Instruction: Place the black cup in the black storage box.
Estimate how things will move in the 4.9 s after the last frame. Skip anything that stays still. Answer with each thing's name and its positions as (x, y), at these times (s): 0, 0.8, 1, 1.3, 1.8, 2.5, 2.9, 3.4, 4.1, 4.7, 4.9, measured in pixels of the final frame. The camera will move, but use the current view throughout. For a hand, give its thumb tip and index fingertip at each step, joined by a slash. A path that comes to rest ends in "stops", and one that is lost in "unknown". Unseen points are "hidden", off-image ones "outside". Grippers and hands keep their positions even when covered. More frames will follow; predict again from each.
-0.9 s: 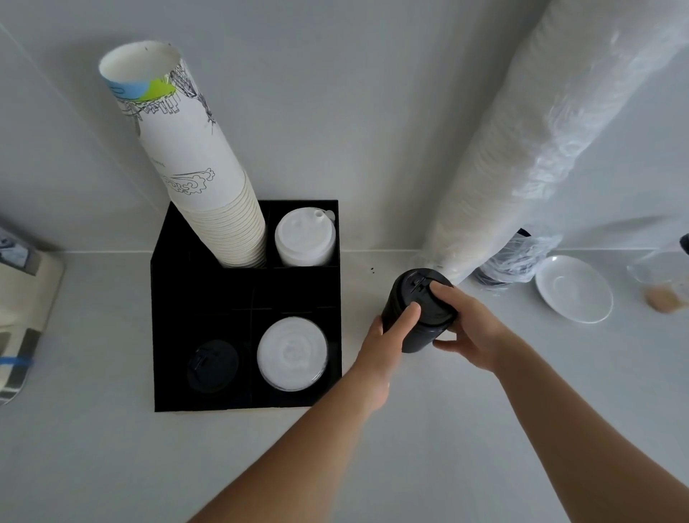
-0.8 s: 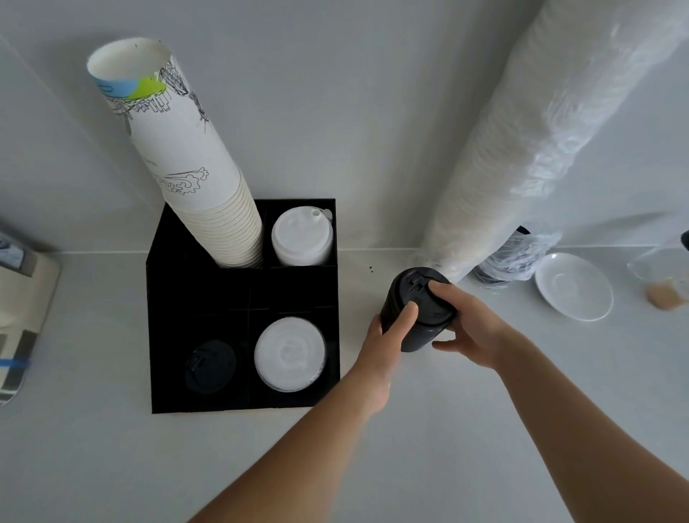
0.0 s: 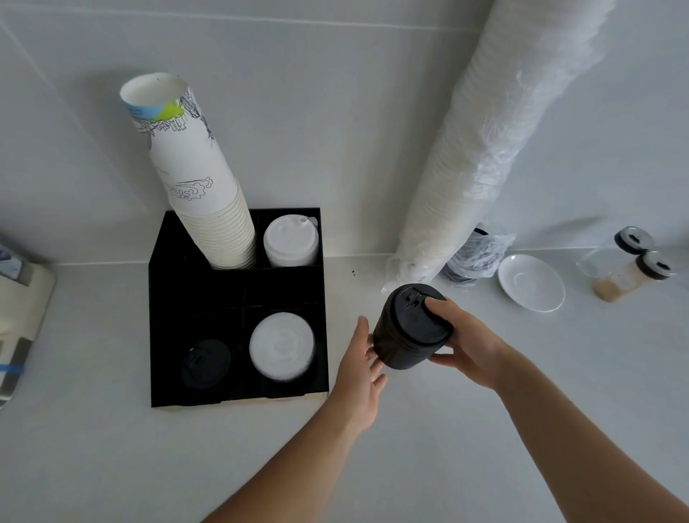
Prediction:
black cup-shaped stack of lids: (412, 326) (280, 410) (203, 422) (121, 411) (123, 365) (123, 360) (131, 351) (132, 352) (122, 354) (123, 351) (128, 351)
left hand: (369, 319)/(387, 332) (246, 386)/(286, 374) (188, 400)/(238, 383) (129, 402)/(171, 387) (123, 375)/(159, 368) (138, 346)/(168, 341) (142, 337)/(177, 329) (134, 336)/(177, 333) (144, 342)/(165, 339) (161, 324)/(165, 331) (154, 324)/(177, 323)
right hand: (423, 303)/(411, 302) (318, 336)/(308, 328) (264, 336)/(254, 330) (207, 324)/(192, 321) (179, 309)/(172, 306) (175, 316)/(181, 315) (180, 308)/(193, 311) (182, 312)/(180, 302) (191, 313)/(177, 305) (200, 311)/(184, 307) (206, 313)/(182, 306)

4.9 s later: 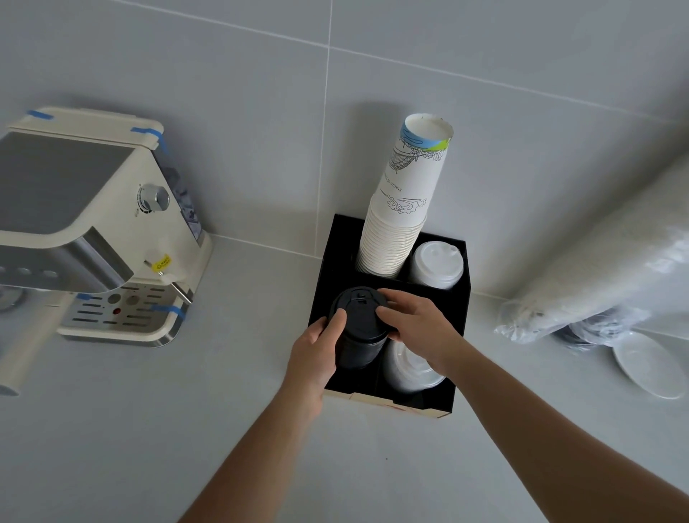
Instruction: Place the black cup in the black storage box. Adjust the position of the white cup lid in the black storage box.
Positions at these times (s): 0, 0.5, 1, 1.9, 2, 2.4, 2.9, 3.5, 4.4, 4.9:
stack of translucent white lids: (412, 368) (412, 368) (421, 356) (425, 355) stops
left hand: (344, 308)/(344, 312) (339, 366)/(342, 367) (425, 375)/(398, 350) (412, 345)/(403, 346) (414, 343)/(404, 344) (414, 343)/(396, 340) (423, 354)/(393, 347) (480, 305)/(476, 289) (438, 281)/(426, 275) (425, 284)/(422, 274)
right hand: (379, 310)/(369, 299) (443, 327)/(442, 309) (440, 371)/(440, 339) (453, 361)/(453, 346) (453, 360)/(449, 347) (454, 361)/(454, 370) (464, 362)/(463, 345) (474, 293)/(476, 278) (445, 275)/(449, 245) (446, 273)/(452, 245)

